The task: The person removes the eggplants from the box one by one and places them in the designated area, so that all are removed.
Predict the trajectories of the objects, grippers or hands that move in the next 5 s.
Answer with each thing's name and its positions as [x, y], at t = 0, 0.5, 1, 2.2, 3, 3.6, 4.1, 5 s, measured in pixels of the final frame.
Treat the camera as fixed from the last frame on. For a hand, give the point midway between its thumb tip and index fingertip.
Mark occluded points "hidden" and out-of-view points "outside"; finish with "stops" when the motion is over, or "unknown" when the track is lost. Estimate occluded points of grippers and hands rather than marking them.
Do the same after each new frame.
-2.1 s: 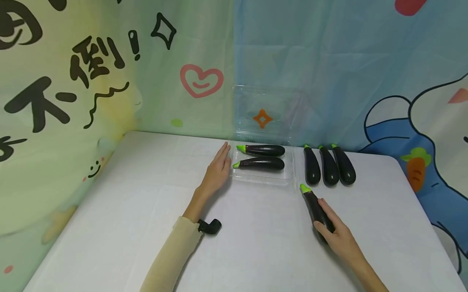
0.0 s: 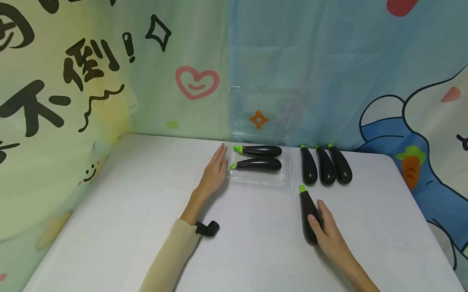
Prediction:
right hand: [318, 205] [318, 193] [303, 181] [258, 162] [249, 160] [250, 163] [251, 163] [256, 155]

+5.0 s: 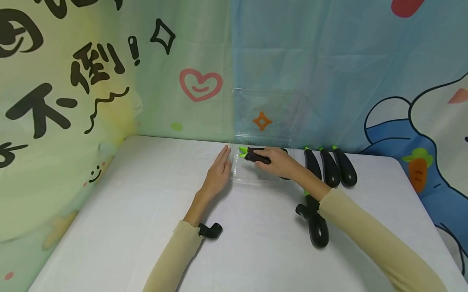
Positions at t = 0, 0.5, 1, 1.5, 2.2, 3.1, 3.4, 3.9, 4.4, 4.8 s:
slender dark eggplant with green stem: [263, 160] [264, 161] [272, 164] [291, 172] [320, 183] [335, 189] [337, 193] [343, 205] [344, 210] [338, 216]
right hand: [260, 157] [262, 159] [272, 160] [293, 170] [324, 184] [339, 188] [344, 190] [349, 200] [351, 206] [348, 209]

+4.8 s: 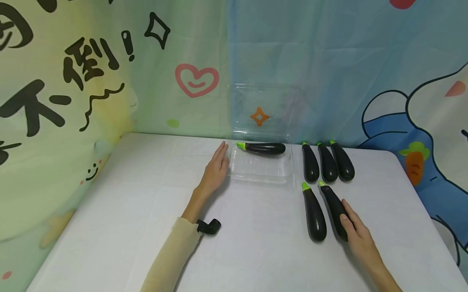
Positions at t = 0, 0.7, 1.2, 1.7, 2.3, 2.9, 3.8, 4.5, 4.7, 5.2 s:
slender dark eggplant with green stem: [335, 211] [336, 209] [336, 210] [334, 210] [334, 211] [333, 210] [335, 222] stops
right hand: [345, 204] [342, 204] [341, 204] [340, 204] [339, 204] [338, 204] [346, 196] [326, 185] [315, 179] [302, 172]

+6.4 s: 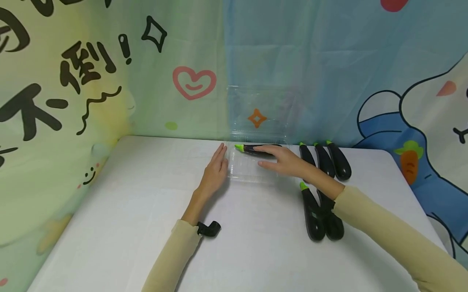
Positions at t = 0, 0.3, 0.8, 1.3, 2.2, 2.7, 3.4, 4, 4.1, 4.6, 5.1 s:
dark purple eggplant with green stem: [260, 150] [260, 150] [257, 151] [255, 153] [255, 156] [255, 156] [259, 153] [273, 156] [276, 158] [295, 166] [320, 175]
right hand: [261, 155] [260, 151] [251, 152] [250, 154] [250, 154] [250, 154] [255, 149] [270, 152] [273, 154] [300, 166] [321, 177]

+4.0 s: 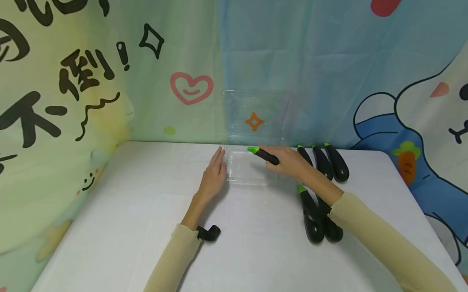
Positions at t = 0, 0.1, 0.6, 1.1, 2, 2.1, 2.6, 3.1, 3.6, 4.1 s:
dark purple eggplant with green stem: [271, 158] [273, 161] [293, 168] [318, 177] [343, 188] [345, 189] [347, 192] [350, 202] [350, 207] [348, 209]
right hand: [267, 154] [271, 157] [297, 168] [319, 178] [347, 188] [347, 188] [352, 192] [355, 200] [357, 204] [355, 204]

